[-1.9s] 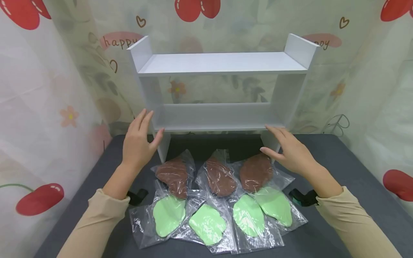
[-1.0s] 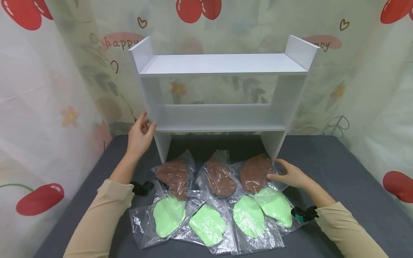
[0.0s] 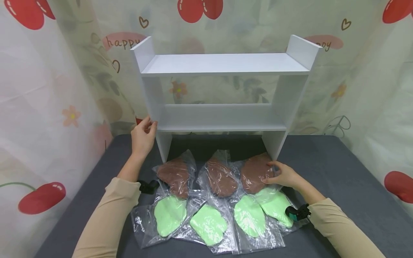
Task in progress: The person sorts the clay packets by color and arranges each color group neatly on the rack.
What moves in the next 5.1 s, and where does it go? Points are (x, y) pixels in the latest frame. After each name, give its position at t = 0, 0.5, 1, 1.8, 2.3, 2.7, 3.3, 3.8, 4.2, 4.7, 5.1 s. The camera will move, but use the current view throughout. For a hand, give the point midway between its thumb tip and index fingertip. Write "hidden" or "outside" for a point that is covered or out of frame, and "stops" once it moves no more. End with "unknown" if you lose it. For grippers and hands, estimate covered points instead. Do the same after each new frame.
brown clay packet: (256, 173) (256, 172) (257, 170) (254, 165) (247, 165) (240, 166) (231, 164) (225, 152) (220, 136) (211, 117) (201, 100)
right hand: (264, 171) (263, 170) (265, 164) (264, 157) (257, 156) (252, 156) (246, 153) (241, 141) (238, 128) (231, 109) (222, 92)

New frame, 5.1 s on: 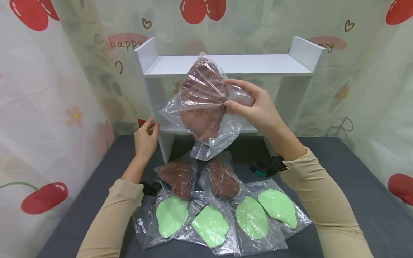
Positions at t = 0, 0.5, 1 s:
brown clay packet: (204, 101) (190, 78) (183, 57)
right hand: (224, 93) (211, 70) (202, 53)

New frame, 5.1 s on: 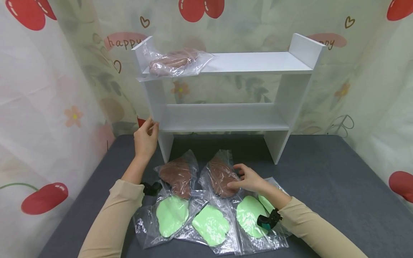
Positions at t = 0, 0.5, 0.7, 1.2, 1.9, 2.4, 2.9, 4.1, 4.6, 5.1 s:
brown clay packet: (222, 178) (222, 178) (222, 178) (222, 179) (223, 178) (224, 174) (223, 173) (222, 170) (223, 169) (228, 154)
right hand: (230, 173) (228, 175) (228, 176) (228, 175) (229, 173) (232, 170) (232, 169) (236, 166) (239, 167) (247, 159)

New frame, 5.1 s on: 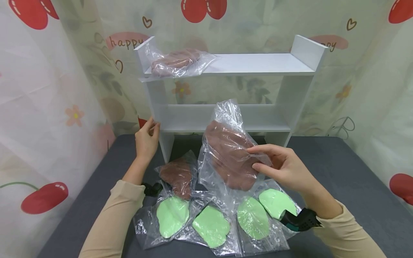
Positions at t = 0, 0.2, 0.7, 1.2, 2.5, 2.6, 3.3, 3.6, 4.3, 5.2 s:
brown clay packet: (230, 156) (234, 148) (239, 126) (245, 91) (234, 51) (232, 51) (228, 58) stops
right hand: (249, 160) (252, 154) (259, 134) (264, 100) (249, 48) (247, 46) (239, 54) (239, 54) (247, 55) (246, 86)

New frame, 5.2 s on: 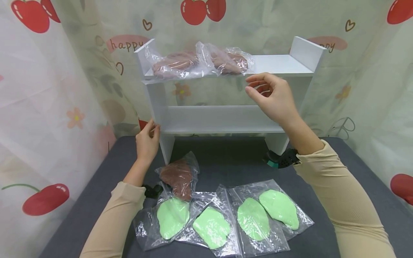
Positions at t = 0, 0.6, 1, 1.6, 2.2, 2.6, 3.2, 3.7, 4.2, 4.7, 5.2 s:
brown clay packet: (179, 178) (179, 178) (179, 178) (179, 178) (179, 178) (179, 178) (178, 178) (180, 178) (182, 177) (186, 175) (190, 172)
right hand: (245, 87) (232, 129) (220, 148) (205, 164) (198, 174) (193, 176) (187, 179) (188, 178) (191, 178) (194, 174) (199, 171)

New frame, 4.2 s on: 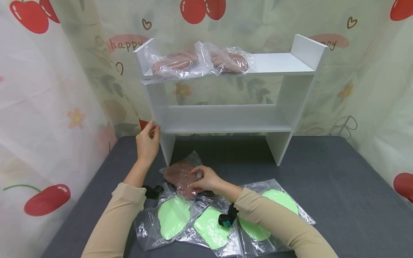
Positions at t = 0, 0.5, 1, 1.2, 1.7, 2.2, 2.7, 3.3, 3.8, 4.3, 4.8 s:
brown clay packet: (183, 177) (187, 175) (191, 172) (192, 172) (193, 172) (195, 173) (199, 170) (205, 166) (212, 157) (225, 142) (236, 125)
right hand: (191, 178) (194, 174) (200, 171) (201, 171) (203, 170) (206, 173) (212, 172) (219, 166) (229, 162) (244, 151) (256, 137)

